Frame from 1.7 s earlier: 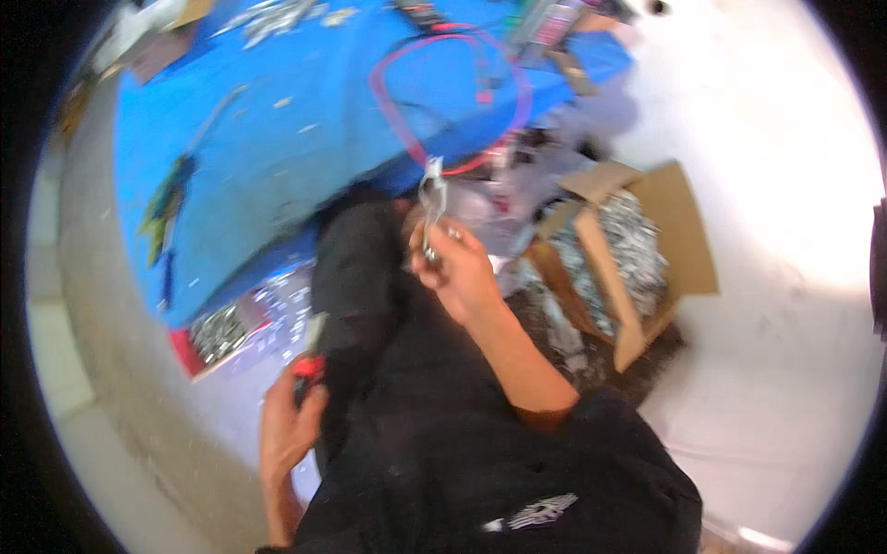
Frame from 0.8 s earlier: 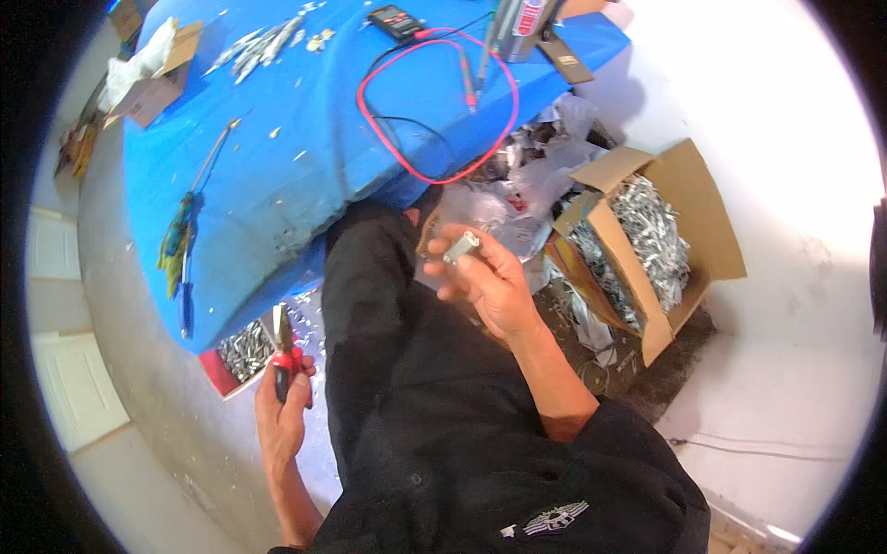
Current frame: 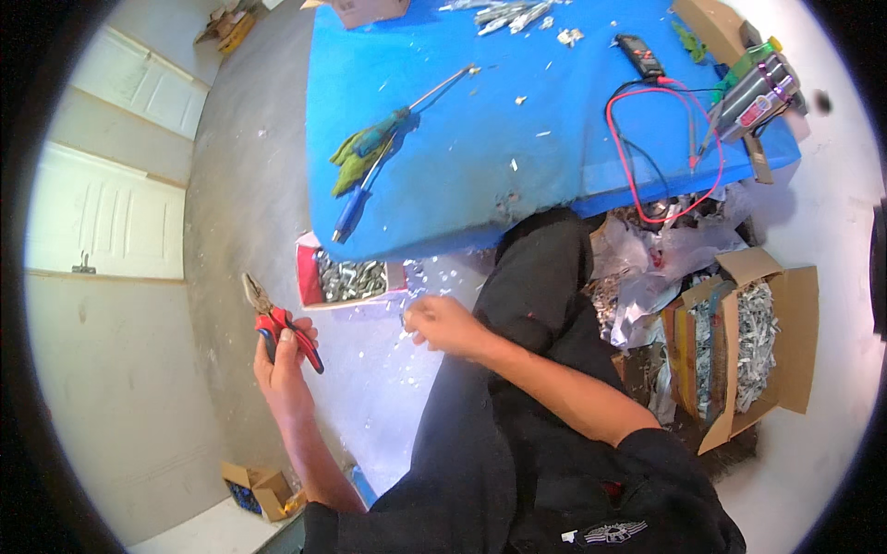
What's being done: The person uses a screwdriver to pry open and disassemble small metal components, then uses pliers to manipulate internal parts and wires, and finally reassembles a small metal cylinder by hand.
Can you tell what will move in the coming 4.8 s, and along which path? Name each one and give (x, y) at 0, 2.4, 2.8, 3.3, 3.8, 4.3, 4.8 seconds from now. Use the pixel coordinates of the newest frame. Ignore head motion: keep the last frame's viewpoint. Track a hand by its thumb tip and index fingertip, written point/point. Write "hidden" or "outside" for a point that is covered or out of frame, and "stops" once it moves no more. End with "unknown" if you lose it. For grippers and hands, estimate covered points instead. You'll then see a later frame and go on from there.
red-handled pliers: (276, 321) (326, 144) (326, 144) (326, 146) (327, 152) (332, 153) (337, 151)
tubular component with white core: hidden outside (531, 74) (534, 177) (520, 208) (497, 232) (493, 224)
left hand: (286, 332)/(289, 316) (333, 176)/(315, 162) (334, 162)/(317, 154) (330, 160)/(317, 151) (329, 164)/(319, 152) (331, 170)/(317, 163) (351, 196)/(337, 182)
right hand: (404, 315)/(407, 320) (516, 3)/(517, 1) (545, 93)/(548, 80) (541, 220)/(546, 184) (521, 248)/(522, 212) (503, 263)/(501, 237) (493, 250)/(491, 242)

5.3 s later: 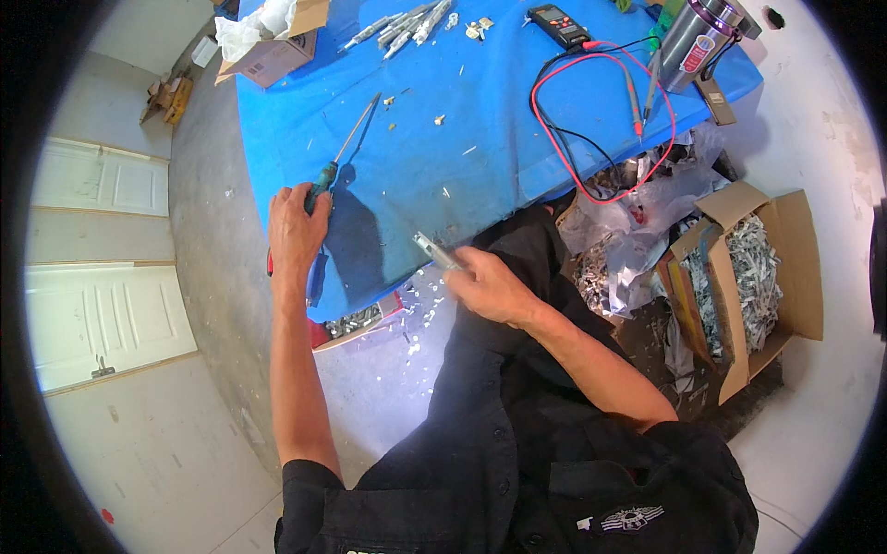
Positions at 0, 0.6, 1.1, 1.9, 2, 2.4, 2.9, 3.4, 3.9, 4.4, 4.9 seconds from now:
long teal-handled screwdriver: (335, 162) (362, 322) (364, 332) (370, 327) (371, 327) (371, 326) (368, 332) (377, 332) (373, 325) (378, 331) (385, 335)
left hand: (321, 198)/(306, 188) (339, 364)/(331, 340) (346, 369)/(335, 349) (355, 365)/(344, 351) (360, 361)/(347, 348) (352, 354)/(355, 353) (356, 364)/(344, 356) (365, 367)/(353, 345) (357, 366)/(344, 336) (360, 367)/(350, 344) (363, 377)/(360, 349)
right hand: (446, 275)/(445, 275) (447, 266)/(458, 279) (445, 267)/(459, 275) (446, 272)/(463, 274) (445, 270)/(463, 274) (443, 268)/(464, 272) (442, 267)/(464, 271) (441, 270)/(465, 272) (443, 274)/(466, 269) (444, 269)/(460, 272) (442, 277)/(457, 277)

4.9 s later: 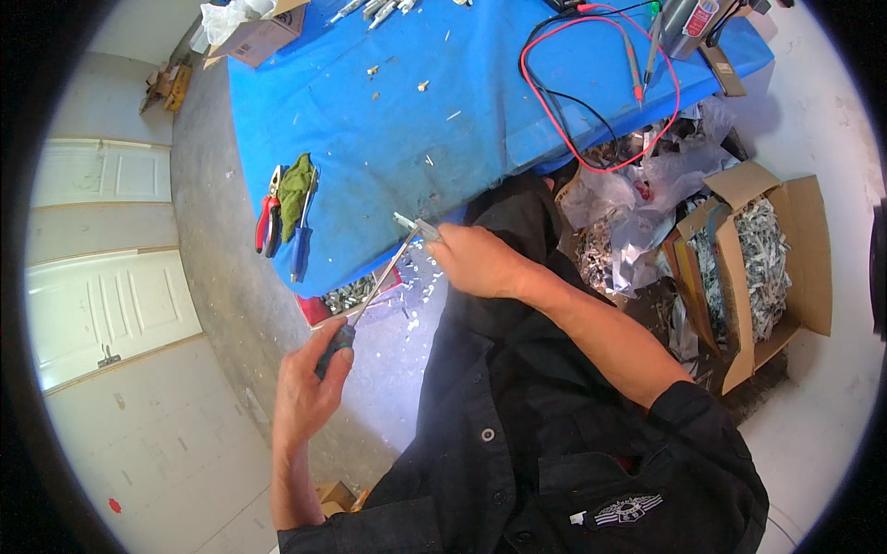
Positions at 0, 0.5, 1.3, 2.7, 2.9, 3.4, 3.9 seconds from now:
long teal-handled screwdriver: (363, 307) (363, 315) (366, 311) (371, 302) (375, 303) (403, 279) (426, 275)
left hand: (343, 352)/(341, 322) (351, 360)/(340, 326) (353, 351)/(350, 329) (359, 338)/(353, 316) (362, 341)/(357, 320) (397, 310)/(391, 292) (430, 297)/(422, 291)

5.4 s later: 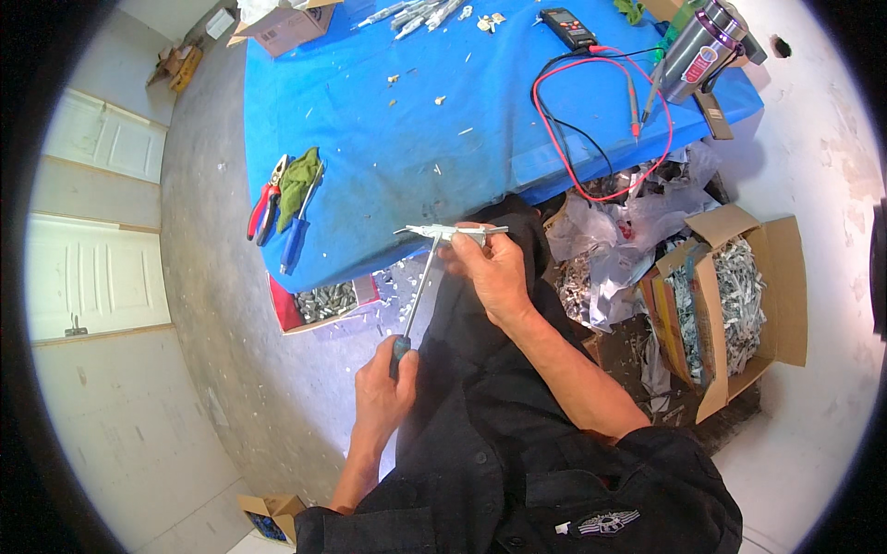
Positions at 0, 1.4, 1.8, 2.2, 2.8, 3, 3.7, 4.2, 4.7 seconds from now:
long teal-handled screwdriver: (412, 316) (361, 278) (364, 274) (354, 265) (349, 198) (352, 186) stops
tubular component with white core: (449, 233) (453, 227) (451, 232) (438, 235) (439, 255) (442, 263) (433, 272) (430, 278) (433, 271)
split metal casing strip: hidden hidden (461, 209) (452, 243) (452, 243) (452, 243) (420, 285) (406, 284) (416, 285)
left hand: (411, 355)/(404, 344) (338, 317)/(329, 292) (348, 306)/(336, 290) (355, 303)/(348, 295) (344, 236)/(325, 217) (356, 235)/(340, 206) (424, 297)/(416, 274) (408, 293)/(402, 278) (416, 301)/(411, 283)
right hand: (458, 235)/(456, 230) (451, 232)/(455, 230) (454, 235)/(456, 222) (456, 239)/(451, 236) (465, 258)/(453, 255) (467, 266)/(451, 262) (446, 293)/(437, 295) (442, 294)/(430, 312) (440, 293)/(429, 303)

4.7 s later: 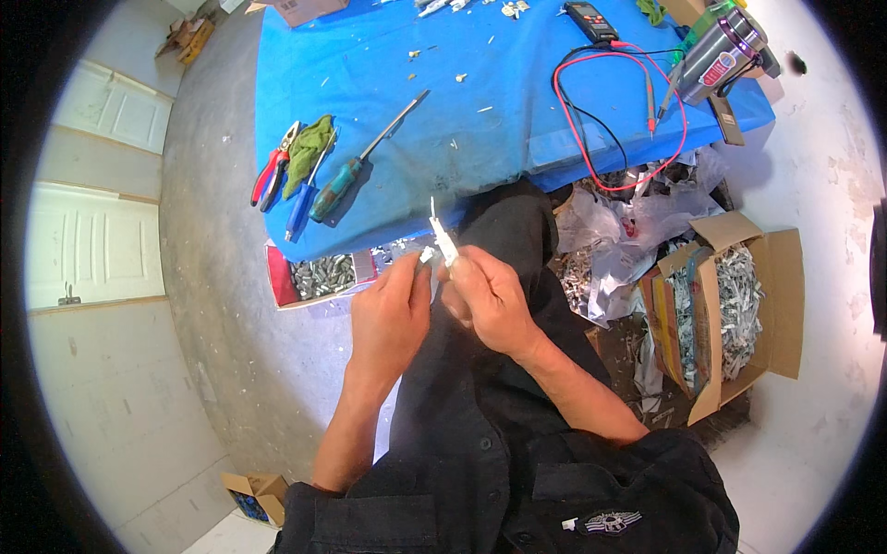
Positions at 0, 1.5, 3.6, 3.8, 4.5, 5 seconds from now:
tubular component with white core: (445, 244) (332, 286) (473, 269) (473, 270) (469, 273) (455, 286)
split metal casing strip: (427, 256) (473, 248) hidden hidden hidden hidden
left hand: (423, 275)/(419, 257) (318, 278)/(322, 260) (440, 288)/(437, 278) (440, 288)/(439, 272) (440, 298)/(436, 276) (432, 311)/(431, 299)
right hand: (451, 267)/(438, 277) (459, 253)/(450, 249) (483, 248)/(476, 256) (484, 247)/(475, 258) (480, 255)/(468, 272) (492, 286)/(490, 255)

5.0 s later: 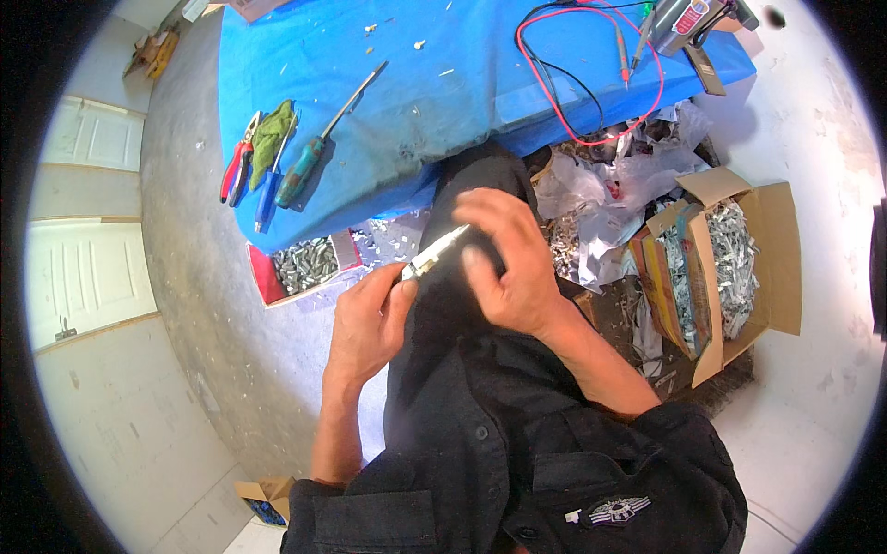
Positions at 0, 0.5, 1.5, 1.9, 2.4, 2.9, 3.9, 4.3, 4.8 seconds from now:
tubular component with white core: (431, 256) (437, 280) (423, 263) (424, 256) (416, 232) (417, 229) (481, 228) (498, 229) (540, 227)
short metal cylinder with wire lead: hidden hidden hidden hidden hidden (380, 243) (408, 263) (419, 260) (399, 258)
left hand: (409, 286)/(407, 273) (421, 300)/(417, 277) (418, 278)/(392, 285) (415, 272)/(388, 281) (408, 246)/(390, 262) (392, 245)/(378, 240) (416, 268)/(406, 242) (423, 263)/(414, 242) (410, 265)/(400, 244)
right hand: (468, 252)/(462, 219) (463, 283)/(458, 269) (432, 270)/(449, 258) (424, 265)/(444, 258) (418, 243)/(426, 237) (413, 245)/(416, 231) (469, 246)/(467, 228) (483, 248)/(474, 231) (530, 236)/(523, 218)

